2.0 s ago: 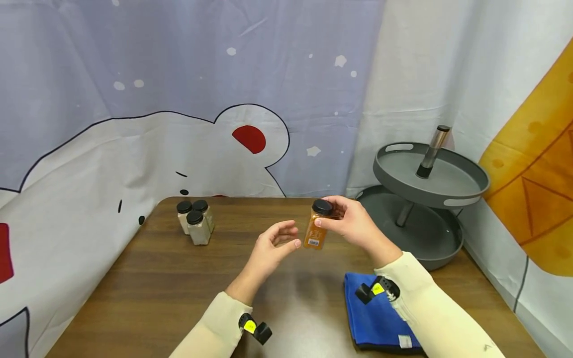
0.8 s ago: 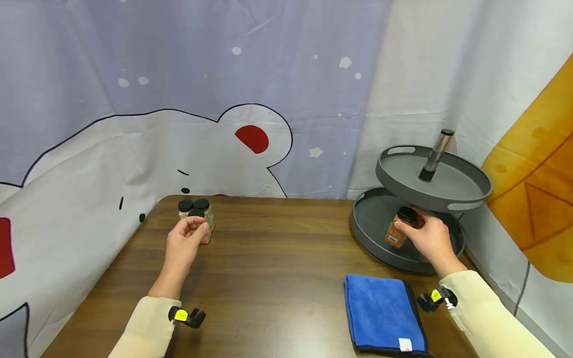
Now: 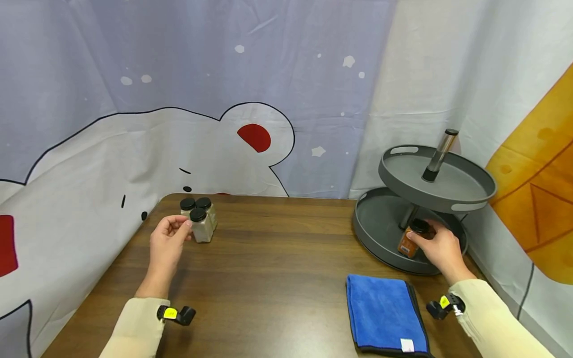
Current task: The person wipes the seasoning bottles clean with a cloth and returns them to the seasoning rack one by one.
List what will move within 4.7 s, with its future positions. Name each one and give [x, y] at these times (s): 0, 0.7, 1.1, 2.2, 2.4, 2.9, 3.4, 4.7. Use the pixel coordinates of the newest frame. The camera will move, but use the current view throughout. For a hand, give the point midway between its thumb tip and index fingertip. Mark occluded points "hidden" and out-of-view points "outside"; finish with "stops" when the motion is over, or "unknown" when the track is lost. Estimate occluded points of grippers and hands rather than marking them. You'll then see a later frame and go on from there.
gray-beige seasoning bottle with black cap: [201, 226] [201, 226] [201, 226] [201, 225] [201, 224] [201, 225] [212, 228] [290, 264]
left hand: [190, 219] [188, 220] [183, 218] [200, 222] [201, 222] [202, 224] [214, 227] [289, 263]
right hand: [413, 226] [414, 231] [413, 227] [390, 236] [390, 239] [392, 245] [391, 249] [387, 255]

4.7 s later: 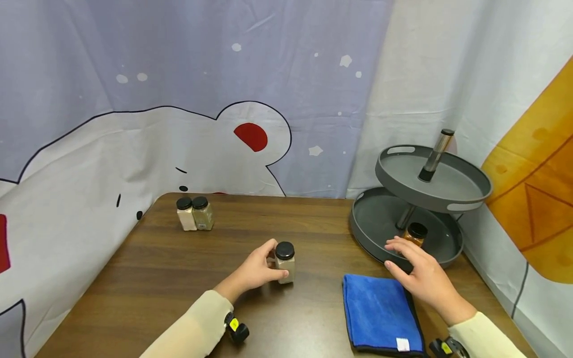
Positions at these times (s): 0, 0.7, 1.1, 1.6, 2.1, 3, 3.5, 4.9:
gray-beige seasoning bottle with black cap: [286, 264] [294, 273] [294, 275] [294, 275] [294, 275] [296, 273] [300, 265] [290, 242]
blue cloth: [381, 314] [381, 314] [381, 314] [381, 314] [376, 310] [352, 266] [322, 259] [320, 263]
left hand: [285, 263] [293, 274] [294, 275] [294, 276] [295, 275] [297, 270] [301, 259] [291, 238]
right hand: [383, 255] [383, 256] [378, 261] [362, 307] [362, 318] [347, 256] [321, 251] [317, 261]

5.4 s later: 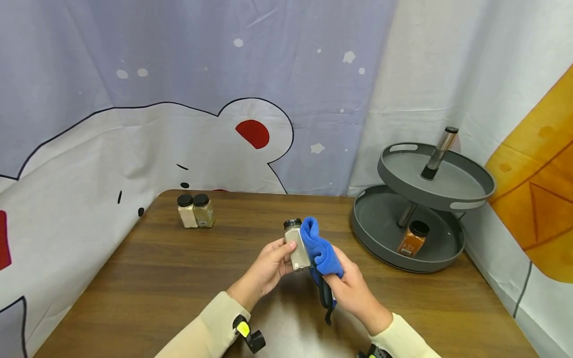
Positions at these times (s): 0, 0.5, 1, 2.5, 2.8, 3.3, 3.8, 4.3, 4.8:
gray-beige seasoning bottle with black cap: [296, 245] [302, 255] [302, 250] [302, 241] [305, 245] [301, 246] [299, 246] [297, 239] [292, 234]
blue cloth: [321, 257] [322, 249] [324, 246] [325, 253] [328, 249] [325, 243] [323, 242] [322, 245] [320, 254]
left hand: [299, 242] [310, 250] [306, 247] [301, 238] [305, 243] [305, 240] [308, 243] [303, 237] [297, 230]
right hand: [318, 252] [320, 244] [320, 242] [322, 249] [325, 245] [321, 240] [320, 240] [319, 244] [317, 254]

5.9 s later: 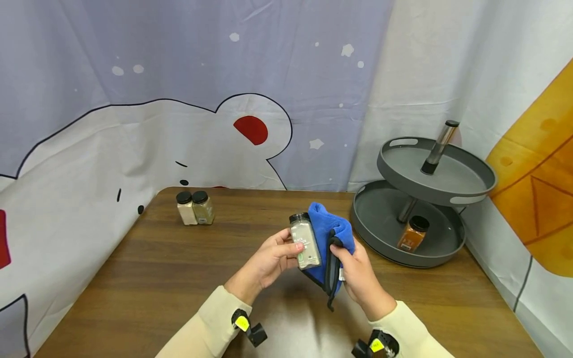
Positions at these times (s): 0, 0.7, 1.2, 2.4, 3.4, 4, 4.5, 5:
gray-beige seasoning bottle with black cap: [304, 241] [304, 242] [300, 231] [305, 237] [297, 256] [304, 285] [305, 261] [296, 244]
blue cloth: [329, 246] [326, 253] [319, 258] [325, 259] [317, 245] [313, 253] [321, 249] [350, 244]
left hand: [305, 238] [303, 236] [300, 229] [307, 237] [309, 257] [311, 268] [309, 258] [297, 241]
right hand: [327, 238] [328, 243] [326, 246] [328, 244] [310, 252] [307, 255] [318, 237] [354, 225]

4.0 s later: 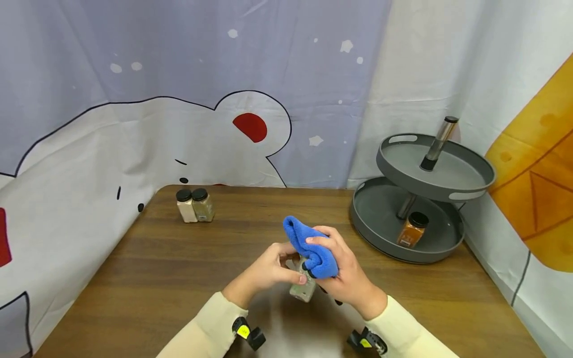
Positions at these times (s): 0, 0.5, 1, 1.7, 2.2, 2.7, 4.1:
gray-beige seasoning bottle with black cap: [304, 281] [304, 258] [296, 241] [292, 240] [295, 243] [293, 241] [302, 237]
blue cloth: [312, 249] [320, 245] [349, 240] [371, 266] [388, 307] [388, 314] [388, 314]
left hand: [311, 265] [309, 255] [297, 238] [292, 236] [295, 240] [293, 239] [301, 237]
right hand: [307, 252] [318, 234] [353, 222] [376, 268] [372, 322] [367, 316] [299, 226]

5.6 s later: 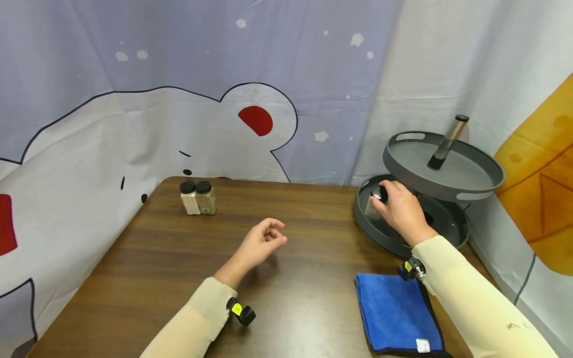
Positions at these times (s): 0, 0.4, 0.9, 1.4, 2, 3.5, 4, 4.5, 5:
white seasoning bottle with black cap: [190, 199] [190, 199] [190, 199] [190, 199] [190, 199] [190, 200] [186, 198] [186, 195] [208, 193]
left hand: [285, 233] [284, 232] [282, 232] [279, 229] [212, 201] [189, 197] [184, 194] [187, 191] [209, 189]
right hand: [374, 191] [375, 188] [377, 191] [376, 191] [371, 199] [383, 259] [382, 261] [380, 263] [378, 267]

